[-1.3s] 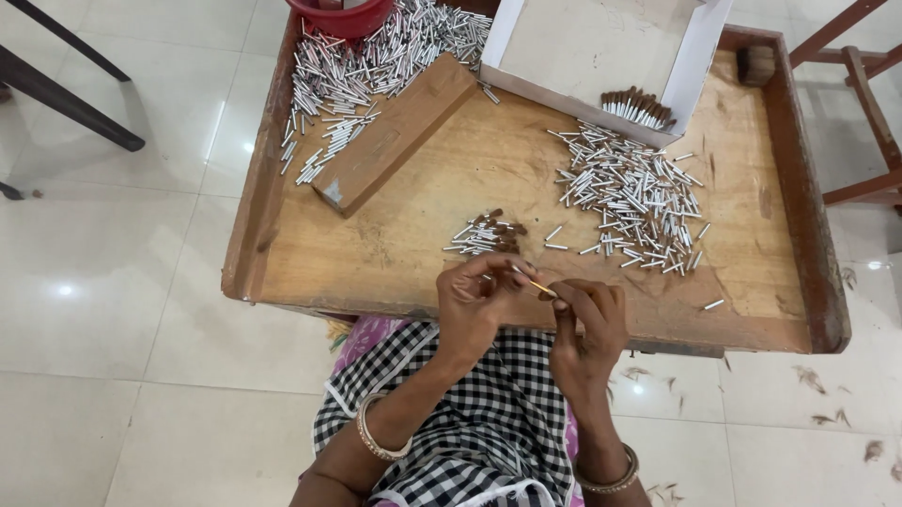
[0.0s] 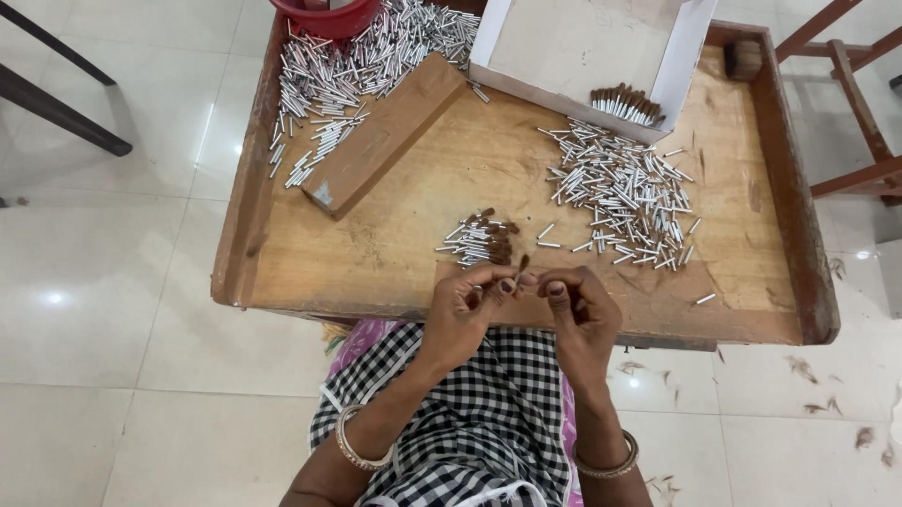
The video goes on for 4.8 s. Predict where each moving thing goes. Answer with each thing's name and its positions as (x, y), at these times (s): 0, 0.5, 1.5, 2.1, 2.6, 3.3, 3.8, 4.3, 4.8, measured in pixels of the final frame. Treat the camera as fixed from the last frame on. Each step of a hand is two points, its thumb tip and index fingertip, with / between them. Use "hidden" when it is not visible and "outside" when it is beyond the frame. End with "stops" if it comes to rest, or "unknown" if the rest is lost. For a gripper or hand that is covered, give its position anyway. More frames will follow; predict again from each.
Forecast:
thin yellow stick tool: hidden hidden (546, 282) hidden hidden (557, 239) (542, 280) hidden hidden
silver metal ferrule: (548, 245) (548, 245) (511, 266) (543, 286) (530, 279) hidden hidden hidden hidden
silver ferrule with brown bristles: hidden hidden hidden hidden hidden hidden (505, 263) (527, 272) (521, 276)
left hand: (510, 282)/(525, 277) (490, 278)/(508, 260) (520, 269)/(517, 261) (534, 298)/(536, 283) (527, 291)/(535, 287) (530, 270)/(524, 248) (515, 268)/(512, 264) (524, 280)/(528, 264) (526, 291)/(534, 285)
right hand: (547, 286)/(543, 284) (569, 270)/(567, 250) (575, 294)/(564, 283) (555, 286)/(554, 274) (543, 296)/(543, 284) (539, 259)/(539, 255) (572, 291)/(560, 281) (559, 286)/(559, 273) (562, 290)/(555, 272)

